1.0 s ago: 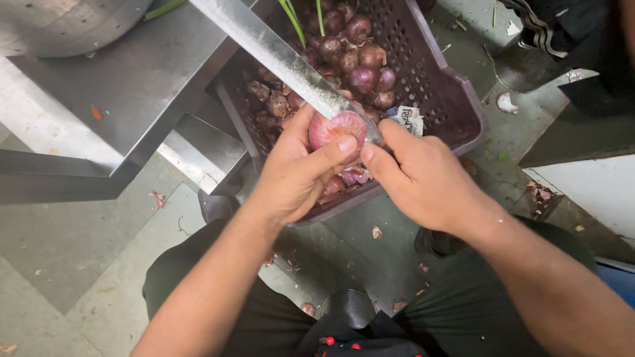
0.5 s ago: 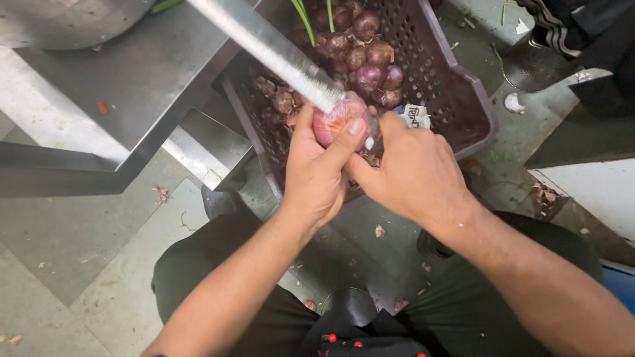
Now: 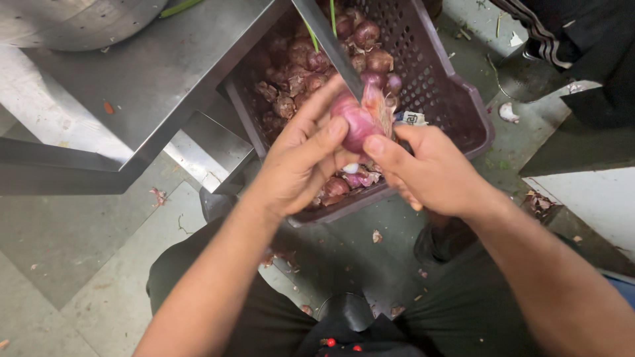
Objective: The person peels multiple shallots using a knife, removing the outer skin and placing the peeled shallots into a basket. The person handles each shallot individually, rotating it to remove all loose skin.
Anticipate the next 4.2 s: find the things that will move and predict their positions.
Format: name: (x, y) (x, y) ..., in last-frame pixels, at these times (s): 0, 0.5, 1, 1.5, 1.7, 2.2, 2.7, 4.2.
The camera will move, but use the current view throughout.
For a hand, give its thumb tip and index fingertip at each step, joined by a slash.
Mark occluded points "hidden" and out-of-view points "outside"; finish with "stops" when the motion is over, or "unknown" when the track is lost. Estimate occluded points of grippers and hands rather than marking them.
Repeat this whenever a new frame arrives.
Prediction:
long knife with brown handle: (337, 57) (294, 69) (383, 47) (365, 57) (371, 55) (391, 53) (348, 53) (286, 77)
large pink-red shallot: (358, 120) (296, 84) (318, 101) (317, 99) (305, 96) (338, 105) (328, 121) (278, 119)
left hand: (338, 122)/(355, 82) (305, 111)/(280, 48) (344, 136)/(300, 71) (288, 94)/(311, 77) (273, 83)/(306, 75) (304, 102)/(330, 80) (351, 142)/(314, 62) (256, 79)/(294, 90)
right hand: (373, 141)/(381, 169) (361, 159)/(378, 192) (369, 140)/(378, 112) (364, 151)/(371, 130) (362, 140)/(377, 112) (352, 132)/(369, 101) (344, 146)/(360, 112) (346, 146)/(357, 167)

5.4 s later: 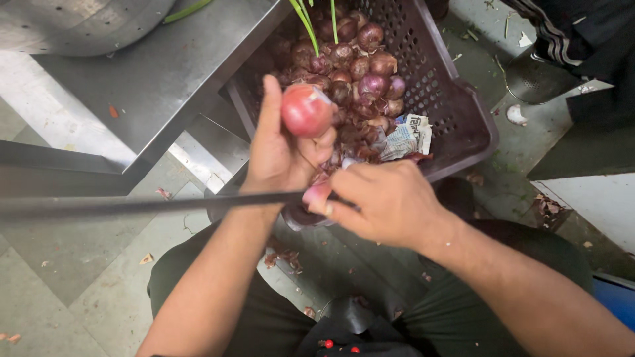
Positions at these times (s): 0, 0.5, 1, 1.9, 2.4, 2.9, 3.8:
long knife with brown handle: (213, 202) (351, 48) (249, 160) (273, 90) (258, 127) (299, 106) (278, 96)
large pink-red shallot: (307, 110) (320, 122) (326, 122) (337, 158) (337, 156) (331, 148) (336, 153)
left hand: (263, 78)/(317, 90) (282, 88)/(326, 90) (290, 96)/(323, 91) (322, 108)/(359, 127) (320, 104)/(358, 132) (305, 102)/(344, 116) (309, 111)/(337, 115)
right hand: (318, 203)/(346, 193) (368, 122)/(392, 120) (330, 179)/(344, 170) (351, 167)/(364, 137) (350, 166)/(370, 159) (342, 176)/(371, 144) (337, 166)/(364, 152)

